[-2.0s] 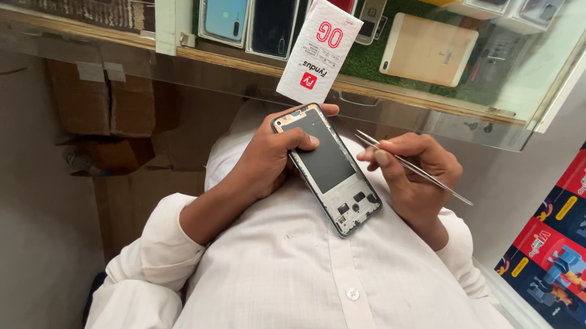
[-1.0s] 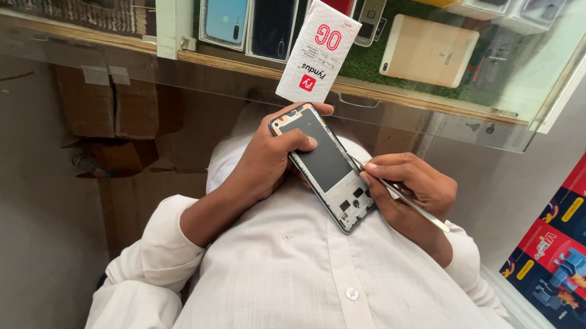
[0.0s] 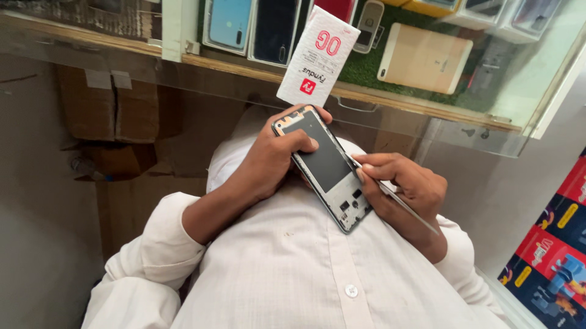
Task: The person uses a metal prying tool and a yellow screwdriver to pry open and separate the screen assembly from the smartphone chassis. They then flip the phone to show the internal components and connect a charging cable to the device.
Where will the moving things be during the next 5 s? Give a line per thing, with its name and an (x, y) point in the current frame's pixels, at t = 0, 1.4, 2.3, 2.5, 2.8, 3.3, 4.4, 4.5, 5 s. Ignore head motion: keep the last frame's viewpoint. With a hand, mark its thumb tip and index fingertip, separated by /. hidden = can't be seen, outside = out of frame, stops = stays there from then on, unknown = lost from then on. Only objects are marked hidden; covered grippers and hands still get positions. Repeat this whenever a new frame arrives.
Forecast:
smartphone chassis: (323, 168) (354, 139) (301, 89) (310, 81) (318, 78) (321, 78) (303, 80) (300, 79) (282, 73)
metal tweezers (prying tool): (394, 196) (418, 114) (417, 100) (385, 88) (368, 90) (364, 97) (352, 92) (346, 85) (339, 100)
left hand: (309, 144)/(327, 122) (344, 118)/(364, 77) (293, 71)/(283, 48) (305, 67)/(293, 52) (315, 58)/(301, 47) (321, 57)/(311, 52) (302, 57)/(294, 60) (299, 56)/(291, 59) (279, 49)/(269, 52)
right hand: (362, 171)/(370, 174) (375, 117)/(373, 120) (436, 77)/(384, 86) (398, 75)/(365, 79) (350, 81)/(351, 74) (346, 84)/(349, 80) (329, 85)/(333, 82) (321, 77)/(326, 72) (318, 98)/(320, 94)

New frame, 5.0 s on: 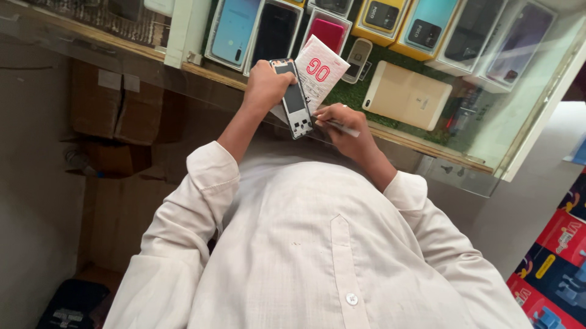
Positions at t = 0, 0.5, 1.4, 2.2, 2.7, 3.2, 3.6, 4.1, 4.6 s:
smartphone chassis: (293, 98) (276, 86) (240, 197) (252, 322) outside (253, 320) (259, 261) (266, 165) (288, 125)
metal tweezers (prying tool): (339, 126) (354, 101) (277, 277) hidden hidden hidden hidden hidden hidden
yellow screwdriver: hidden hidden hidden outside outside outside (290, 325) (290, 207) (322, 150)
left hand: (293, 78)/(285, 79) (278, 66)/(279, 68) (256, 189)/(252, 189) (265, 320)/(262, 316) (258, 327)/(254, 326) (265, 315)/(267, 311) (265, 254)/(267, 248) (270, 150)/(272, 147) (292, 122)/(292, 109)
right hand: (322, 122)/(324, 119) (339, 98)/(341, 111) (275, 275)/(266, 267) outside outside outside outside/(291, 310) (284, 199)/(287, 191) (309, 142)/(315, 134)

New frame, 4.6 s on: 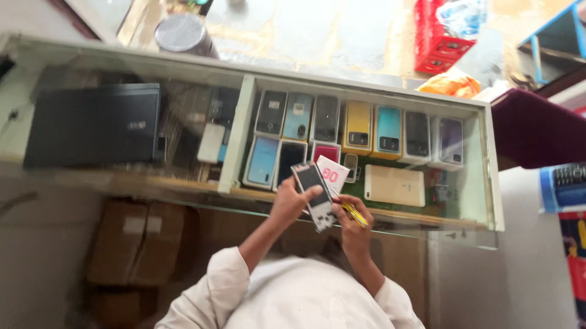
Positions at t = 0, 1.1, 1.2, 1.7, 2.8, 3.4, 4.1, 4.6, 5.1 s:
smartphone chassis: (314, 195) (289, 194) (292, 197) (311, 206) (302, 186) stops
yellow screwdriver: (350, 211) (318, 182) (319, 180) (338, 180) (334, 219) stops
white Fyndus OG packet: (330, 178) (330, 178) (330, 178) (311, 181) stops
left hand: (318, 189)/(314, 181) (294, 186)/(288, 179) (297, 188)/(291, 181) (315, 194)/(311, 185) (308, 183)/(299, 177) stops
right hand: (335, 206)/(339, 198) (307, 172)/(307, 170) (308, 169)/(307, 167) (327, 166)/(324, 166) (326, 212)/(329, 205) (325, 211)/(328, 206) stops

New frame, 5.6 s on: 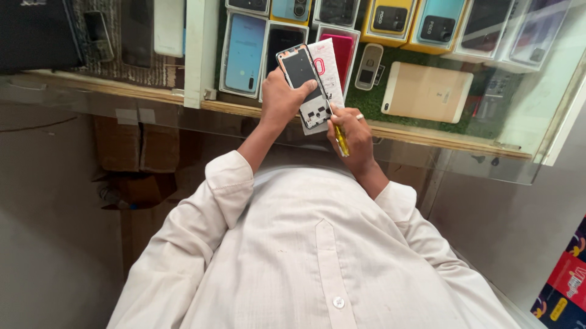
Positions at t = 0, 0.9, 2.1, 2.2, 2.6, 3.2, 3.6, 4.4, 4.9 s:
yellow screwdriver: (338, 135) (338, 135) (339, 131) (339, 131) (341, 129) (341, 126) (334, 118) (335, 120) (330, 110)
right hand: (329, 122)/(335, 119) (329, 121)/(334, 120) (329, 117)/(332, 112) (330, 118)/(332, 110) (331, 115)/(333, 107) (330, 110)/(333, 106) (326, 106)/(327, 95) (325, 104)/(325, 90) (323, 98)/(323, 88)

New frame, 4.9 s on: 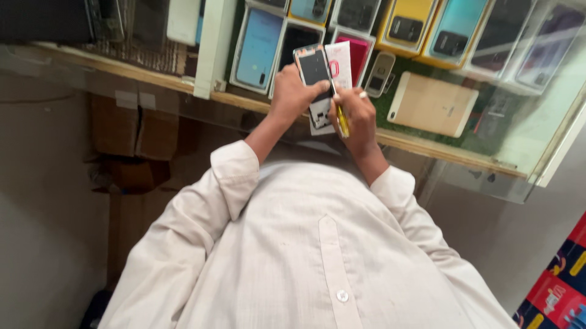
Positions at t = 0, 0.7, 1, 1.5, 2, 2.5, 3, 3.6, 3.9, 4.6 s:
yellow screwdriver: (341, 117) (343, 116) (343, 114) (342, 118) (338, 108) (334, 98) (335, 96) (336, 89) (334, 86) (334, 84)
right hand: (334, 105)/(336, 95) (334, 104)/(339, 97) (334, 101)/(338, 92) (334, 103)/(337, 92) (330, 94)/(334, 89) (327, 85)/(330, 72) (326, 81)/(332, 79) (326, 74)/(331, 69) (325, 73)/(329, 69) (323, 68)/(328, 66)

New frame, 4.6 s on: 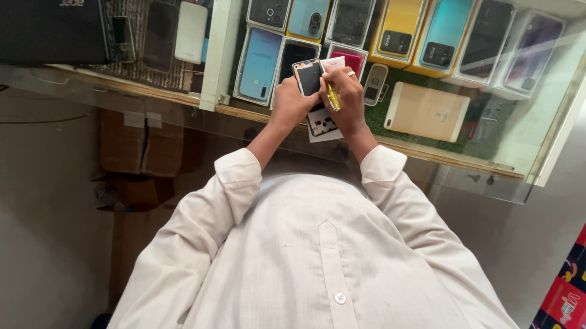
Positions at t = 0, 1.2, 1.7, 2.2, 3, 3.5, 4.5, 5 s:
smartphone chassis: (314, 95) (315, 100) (342, 244) (340, 226) (315, 155) (311, 155) (313, 155) (305, 153)
yellow screwdriver: (331, 94) (382, 90) (455, 196) (391, 150) (360, 133) (349, 151) (344, 148) (350, 150)
left hand: (323, 91)/(312, 85) (324, 93)/(318, 87) (347, 229)/(370, 193) (340, 197)/(347, 185) (316, 139)/(322, 143) (312, 139)/(319, 143) (315, 141)/(320, 143) (311, 138)/(315, 142)
right hand: (321, 79)/(326, 77) (376, 65)/(372, 72) (438, 187)/(418, 191) (368, 151)/(362, 157) (347, 125)/(349, 123) (339, 144)/(341, 139) stops

